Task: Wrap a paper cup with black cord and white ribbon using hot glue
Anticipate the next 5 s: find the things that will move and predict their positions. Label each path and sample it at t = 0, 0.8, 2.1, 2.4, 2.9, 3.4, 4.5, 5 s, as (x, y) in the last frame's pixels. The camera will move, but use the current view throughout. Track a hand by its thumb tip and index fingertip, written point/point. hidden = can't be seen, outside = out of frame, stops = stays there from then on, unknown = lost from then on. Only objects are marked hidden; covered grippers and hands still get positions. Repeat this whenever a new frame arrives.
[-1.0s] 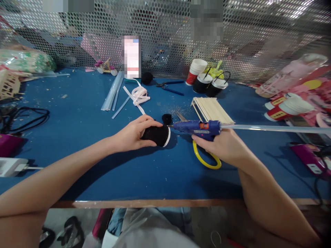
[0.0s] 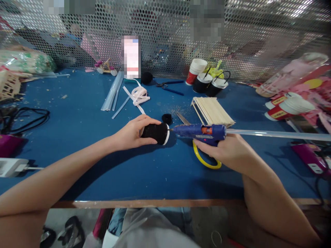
paper cup wrapped in black cord: (156, 134) (155, 131) (155, 129) (156, 130) (163, 139) (162, 141) (162, 145) (163, 146)
blue hot glue gun: (203, 132) (201, 137) (228, 101) (215, 106) (219, 111) stops
left hand: (156, 142)/(161, 124) (156, 138)/(159, 122) (157, 136)/(158, 120) (158, 137)/(159, 120) (162, 151)/(168, 119) (163, 152)/(166, 121) (161, 157)/(166, 135) (161, 159)/(167, 137)
right hand: (199, 141)/(195, 142) (196, 143)/(195, 147) (220, 109)/(224, 114) (215, 109)/(221, 112) (175, 130)/(174, 130) (173, 131)/(176, 132) (172, 129)/(170, 126) (171, 129)/(171, 126)

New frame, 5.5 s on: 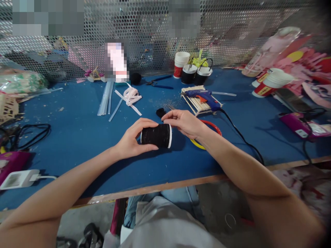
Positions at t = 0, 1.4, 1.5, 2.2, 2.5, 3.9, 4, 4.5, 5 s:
paper cup wrapped in black cord: (157, 136) (149, 124) (148, 125) (153, 133) (155, 139) (150, 129) stops
blue hot glue gun: (205, 97) (205, 97) (205, 97) (205, 97) (205, 97) (204, 88) (205, 85) (194, 110) (188, 124)
left hand: (158, 149)/(159, 126) (153, 135)/(148, 113) (152, 133)/(148, 112) (157, 145)/(157, 119) (158, 150)/(160, 123) (154, 138)/(155, 119) (154, 139)/(155, 119) (151, 138)/(152, 120) (151, 137)/(152, 120)
right hand: (163, 122)/(163, 120) (157, 134)/(156, 132) (158, 135)/(157, 134) (166, 111)/(165, 117) (169, 105)/(156, 121) (205, 101)/(210, 94) (204, 101)/(208, 94) (185, 123)/(189, 128) (189, 127)/(186, 134)

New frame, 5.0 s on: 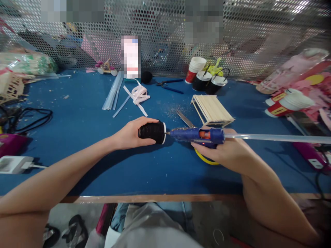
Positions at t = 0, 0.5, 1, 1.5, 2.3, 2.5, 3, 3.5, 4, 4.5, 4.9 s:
paper cup wrapped in black cord: (153, 132) (153, 132) (154, 134) (154, 135) (155, 138) (156, 139) (156, 139) (155, 139) (154, 136) (153, 133) (153, 131)
blue hot glue gun: (201, 136) (200, 137) (202, 136) (203, 136) (204, 132) (201, 130) (203, 130) (204, 132) (203, 137) (201, 140) (221, 107)
left hand: (155, 141)/(158, 123) (155, 141)/(159, 123) (155, 143)/(160, 124) (155, 145)/(162, 125) (154, 148)/(164, 130) (154, 148)/(164, 132) (153, 148)/(164, 132) (154, 147)/(164, 130) (153, 146)/(162, 127) (154, 144)/(159, 124) (154, 142)/(158, 122)
right hand: (201, 139)/(193, 144) (197, 142)/(193, 146) (198, 139)/(195, 143) (205, 141)/(194, 145) (201, 141)/(195, 141) (198, 137)/(196, 142) (200, 137)/(198, 144) (202, 139)/(196, 143) (202, 147)/(195, 147) (205, 145)/(196, 155) (208, 120)/(213, 119)

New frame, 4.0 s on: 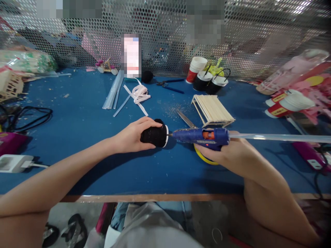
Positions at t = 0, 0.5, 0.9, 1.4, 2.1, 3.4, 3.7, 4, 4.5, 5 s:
paper cup wrapped in black cord: (155, 136) (154, 133) (154, 131) (156, 132) (163, 146) (162, 142) (161, 144) (162, 145) stops
blue hot glue gun: (204, 137) (202, 140) (222, 107) (214, 103) (220, 107) stops
left hand: (154, 146)/(163, 126) (155, 144)/(160, 124) (155, 141)/(159, 121) (155, 142)/(162, 119) (158, 156)/(174, 128) (162, 157)/(167, 129) (162, 158)/(165, 133) (162, 159)/(166, 134) (162, 160)/(169, 136) (162, 160)/(170, 137)
right hand: (203, 147)/(195, 147) (206, 145)/(197, 155) (210, 120)/(214, 119) (214, 105)/(219, 109) (166, 129)/(161, 138) (176, 127)/(177, 126) (177, 126)/(174, 121) (177, 125)/(174, 121) (174, 127)/(172, 124) (173, 129)/(171, 125)

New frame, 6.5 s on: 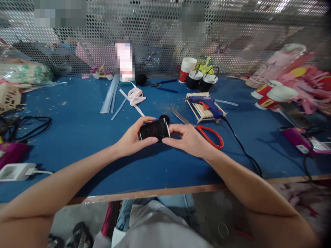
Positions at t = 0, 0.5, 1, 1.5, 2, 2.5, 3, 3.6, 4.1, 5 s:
paper cup wrapped in black cord: (155, 131) (156, 135) (161, 149) (164, 163) (166, 173) (165, 168) (157, 139) (154, 135) (152, 132) (152, 132)
blue hot glue gun: (208, 103) (208, 103) (208, 103) (208, 103) (208, 103) (208, 103) (207, 101) (212, 94) (202, 122) (196, 134)
small coil of black cord: (164, 118) (161, 120) (164, 119) (152, 111) (156, 103) (155, 100) stops
left hand: (158, 141)/(155, 120) (159, 145)/(158, 122) (161, 159)/(167, 130) (164, 176)/(174, 148) (165, 188)/(175, 160) (165, 182)/(174, 155) (160, 150)/(161, 128) (157, 143)/(157, 125) (154, 140)/(155, 123) (154, 139)/(154, 122)
right hand: (164, 138)/(166, 137) (179, 114)/(163, 120) (175, 112)/(161, 121) (157, 108)/(151, 111) (159, 100)/(155, 98) (161, 92)/(161, 93) (208, 111)/(211, 110) (208, 110)/(211, 108) (191, 134)/(192, 135) (193, 141)/(191, 143)

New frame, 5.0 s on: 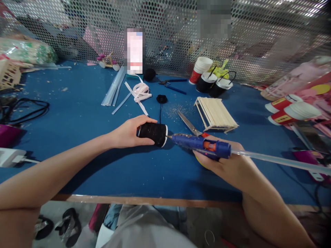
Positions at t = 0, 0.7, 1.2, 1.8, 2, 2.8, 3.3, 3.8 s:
right hand: (198, 151)/(195, 153) (199, 153)/(199, 155) (201, 150)/(196, 153) (207, 146)/(194, 149) (205, 150)/(196, 153) (204, 149)/(196, 148) unknown

